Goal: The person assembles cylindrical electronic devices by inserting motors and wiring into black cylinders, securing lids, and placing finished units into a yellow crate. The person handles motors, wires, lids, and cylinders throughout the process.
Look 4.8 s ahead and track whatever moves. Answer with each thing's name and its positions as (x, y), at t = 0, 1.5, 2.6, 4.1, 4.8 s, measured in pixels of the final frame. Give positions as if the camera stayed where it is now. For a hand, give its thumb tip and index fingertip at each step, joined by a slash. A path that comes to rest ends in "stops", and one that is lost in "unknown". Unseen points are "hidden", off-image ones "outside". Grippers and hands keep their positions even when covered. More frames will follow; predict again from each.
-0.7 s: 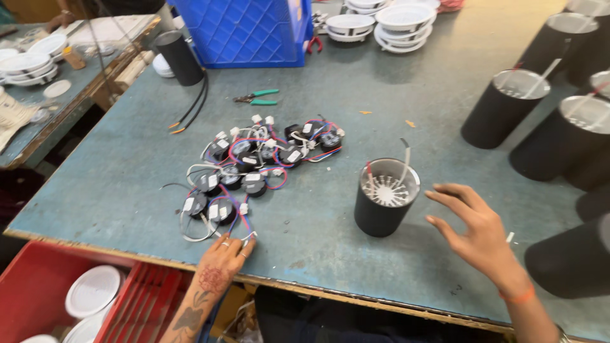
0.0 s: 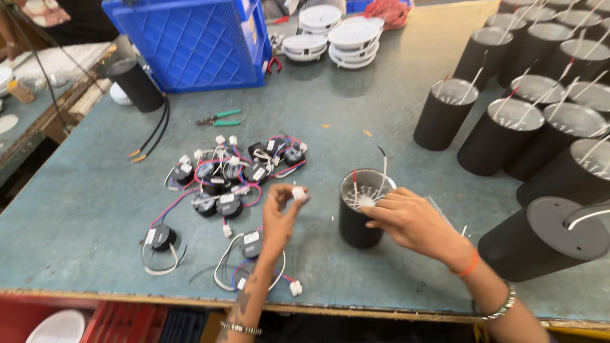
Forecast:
round black motor with wires and white connector: (252, 244) (292, 209) (291, 206) (292, 209) (296, 224)
left hand: (307, 194)/(298, 187) (329, 214)/(336, 220) (321, 215)/(330, 218) (337, 206)/(344, 208) (295, 232)/(293, 206)
right hand: (371, 229)/(364, 210) (355, 217)/(353, 210) (382, 188)/(377, 179) (366, 209)/(364, 201) (383, 241)/(381, 232)

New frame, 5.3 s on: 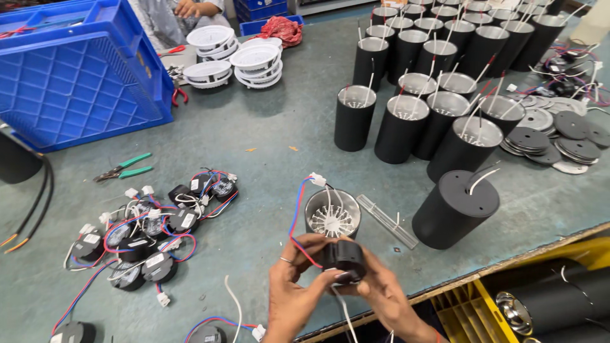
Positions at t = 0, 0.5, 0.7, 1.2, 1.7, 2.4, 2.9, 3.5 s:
round black motor with wires and white connector: (343, 260) (417, 212) (384, 201) (331, 214) (335, 224) stops
left hand: (339, 273)/(322, 235) (339, 208)/(327, 187) (328, 186)/(326, 190) (299, 200)/(311, 189) (321, 219)/(314, 176) (318, 208)/(310, 184) (317, 209)/(320, 203) (318, 210)/(317, 206)
right hand: (363, 285)/(347, 246) (438, 224)/(421, 191) (393, 221)/(405, 188) (349, 226)/(331, 210) (346, 233)/(336, 221) (336, 184)/(319, 172) (343, 206)/(330, 198) (326, 200)/(323, 183)

